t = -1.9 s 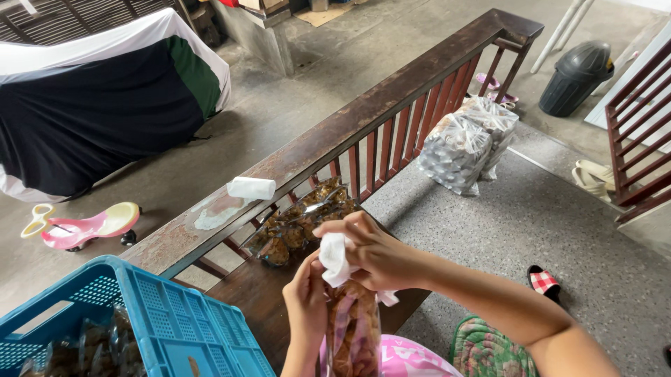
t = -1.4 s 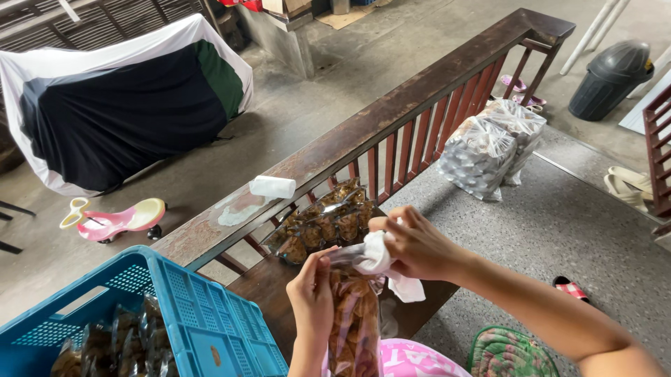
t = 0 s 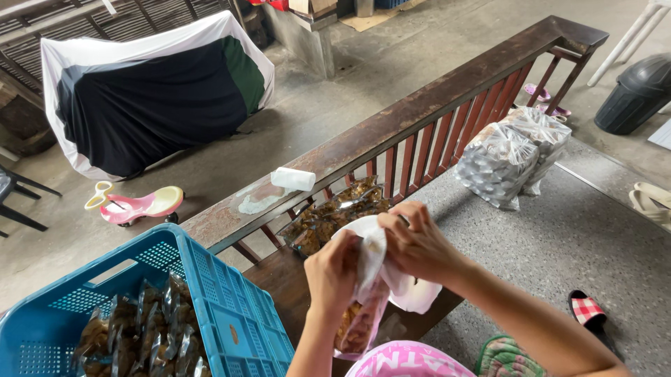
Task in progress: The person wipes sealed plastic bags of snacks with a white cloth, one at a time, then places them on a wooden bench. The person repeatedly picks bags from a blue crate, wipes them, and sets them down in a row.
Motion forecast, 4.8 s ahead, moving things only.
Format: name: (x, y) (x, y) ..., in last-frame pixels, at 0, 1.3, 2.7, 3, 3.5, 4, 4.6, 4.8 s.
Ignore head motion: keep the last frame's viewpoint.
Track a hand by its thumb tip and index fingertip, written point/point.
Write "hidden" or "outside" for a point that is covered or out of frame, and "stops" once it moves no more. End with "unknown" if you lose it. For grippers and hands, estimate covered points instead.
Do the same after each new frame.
white cloth: (386, 264) (396, 246) (384, 245) (400, 278) (383, 276) (392, 267) (408, 303) (385, 294)
clear and foil snack bag: (362, 298) (368, 263) (352, 222) (337, 224) (356, 228) (337, 223) (372, 261) (371, 260)
left hand: (352, 247)/(355, 238) (365, 255)/(364, 213) (342, 239)/(351, 220) (291, 232)/(322, 212) (311, 238)/(346, 211) (307, 226)/(320, 210) (362, 252)/(365, 244) (360, 256)/(359, 249)
right hand: (380, 250)/(383, 235) (370, 264)/(368, 235) (364, 267)/(374, 231) (382, 274)/(389, 248) (376, 304)/(370, 266) (354, 287)/(355, 255) (385, 285)/(395, 260) (367, 275)/(365, 266)

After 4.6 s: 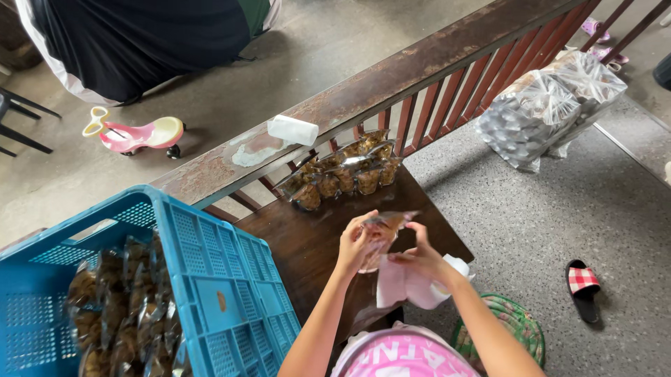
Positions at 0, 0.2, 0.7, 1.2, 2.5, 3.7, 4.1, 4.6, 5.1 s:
white cloth: (414, 283) (391, 267) (383, 253) (379, 253) (324, 285) (331, 351) (355, 329) (393, 298) (416, 299)
clear and foil snack bag: (380, 236) (379, 229) (353, 202) (344, 193) stops
left hand: (369, 225)/(374, 215) (367, 224)/(367, 215) (355, 200)/(344, 194) (360, 224)/(361, 230) (172, 291)/(139, 271) outside outside (309, 330)/(319, 303) (334, 266)/(329, 262)
right hand: (391, 263)/(405, 233) (372, 246)/(371, 234) (345, 211)/(362, 193) (367, 233)/(363, 215) (314, 296)/(302, 283) (284, 374)/(291, 342) (324, 349)/(316, 329) (352, 298)/(342, 276) (377, 300)/(357, 275)

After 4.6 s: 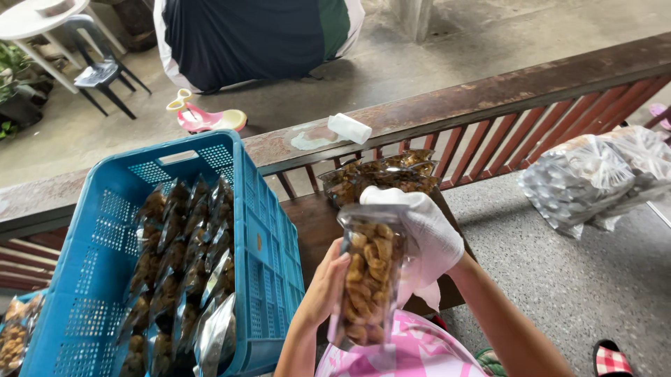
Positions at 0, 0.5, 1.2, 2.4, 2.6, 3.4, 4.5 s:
white cloth: (425, 239) (444, 241) (421, 224) (391, 207) (405, 208) (386, 223) (408, 217)
clear and foil snack bag: (369, 274) (375, 273) (363, 271) (350, 269) (342, 261) (352, 274) (370, 212)
left hand: (349, 251)/(358, 241) (383, 203)/(378, 204) (374, 213)/(370, 202) (349, 205)/(355, 202) (340, 199)/(354, 198) (349, 220)/(352, 213) (365, 198)/(349, 177)
right hand: (392, 230)/(388, 214) (411, 235)/(400, 215) (397, 259)/(385, 218) (382, 241)/(366, 211) (390, 236)/(374, 208) (375, 230)/(366, 216) (386, 211)/(379, 194)

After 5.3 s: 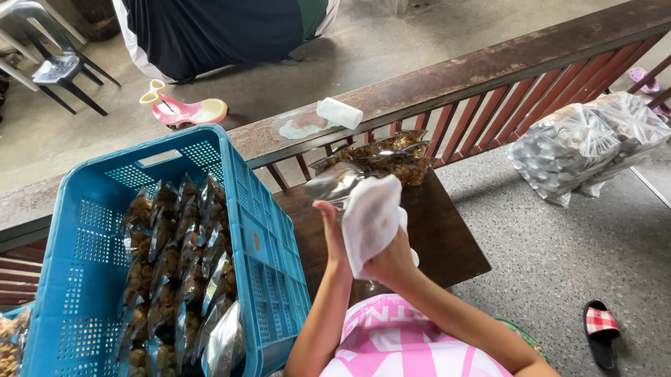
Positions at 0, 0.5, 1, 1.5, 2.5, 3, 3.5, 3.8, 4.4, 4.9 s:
white cloth: (372, 220) (373, 212) (409, 262) (382, 232) (381, 242) (430, 262) (402, 246) (388, 236) (373, 233) (348, 238)
clear and foil snack bag: (341, 199) (336, 198) (354, 206) (354, 196) (345, 202) (356, 215) (374, 209) (369, 201) (352, 188) (352, 188)
left hand: (315, 210)/(349, 194) (324, 212)/(340, 195) (301, 193)/(334, 185) (325, 201)/(349, 180) (324, 208)/(322, 188) (351, 195)/(349, 185) (362, 212)/(365, 193) (361, 206)/(357, 192) (365, 214)/(365, 222) (293, 212)/(293, 203)
right hand: (356, 246)/(358, 220) (355, 239)/(358, 212) (392, 234)/(383, 226) (359, 243)/(360, 220) (358, 249)/(364, 220) (432, 258)/(432, 240) (379, 216)/(376, 218) (369, 201)/(376, 181) (368, 223)/(363, 216) (388, 262)/(370, 257)

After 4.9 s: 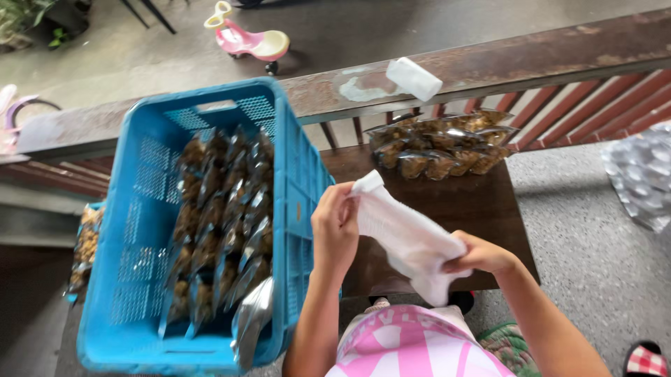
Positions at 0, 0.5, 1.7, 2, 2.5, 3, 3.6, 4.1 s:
white cloth: (407, 236) (349, 232) (462, 254) (494, 275) (476, 248) (487, 268) (487, 269) (450, 268)
clear and foil snack bag: (253, 317) (248, 298) (389, 282) (427, 278) (447, 302) (440, 297) (435, 299) (414, 299)
left hand: (356, 199)/(357, 189) (250, 325)/(217, 284) (402, 255)/(382, 244) (430, 225)/(424, 225) (448, 251)/(460, 237) (434, 244)/(451, 238) (432, 246)/(442, 242) (393, 298)/(393, 270)
right hand: (444, 268)/(423, 255) (327, 240)/(324, 201) (453, 239)/(461, 223) (496, 250)/(496, 232) (478, 253)/(477, 235) (481, 271)/(481, 245) (491, 273)/(488, 247) (456, 259)/(459, 251)

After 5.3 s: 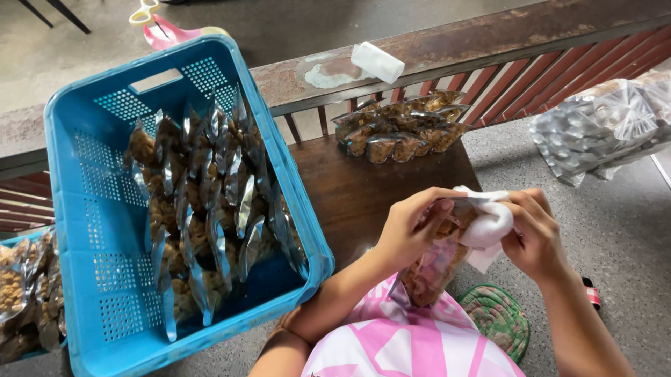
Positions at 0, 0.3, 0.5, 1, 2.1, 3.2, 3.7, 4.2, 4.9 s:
white cloth: (485, 225) (502, 220) (524, 205) (485, 216) (511, 187) (468, 207) (457, 234) (453, 202) (432, 257)
clear and foil snack bag: (436, 253) (438, 253) (447, 256) (436, 253) (483, 219) (426, 169) (425, 177) (436, 184) (402, 193)
left hand: (448, 205)/(458, 192) (439, 198)/(450, 194) (442, 194)/(443, 198) (427, 187)/(427, 196) (473, 202)/(475, 185) (408, 180)/(414, 159) (395, 168)/(405, 143) (413, 191)/(420, 166) (391, 178)/(389, 166)
right hand: (493, 221)/(495, 209) (502, 222)/(507, 207) (487, 219)/(508, 186) (489, 219)/(487, 199) (495, 188)/(542, 149) (426, 215)/(458, 170) (465, 215)/(452, 202) (419, 212)/(430, 179) (425, 248)/(427, 206)

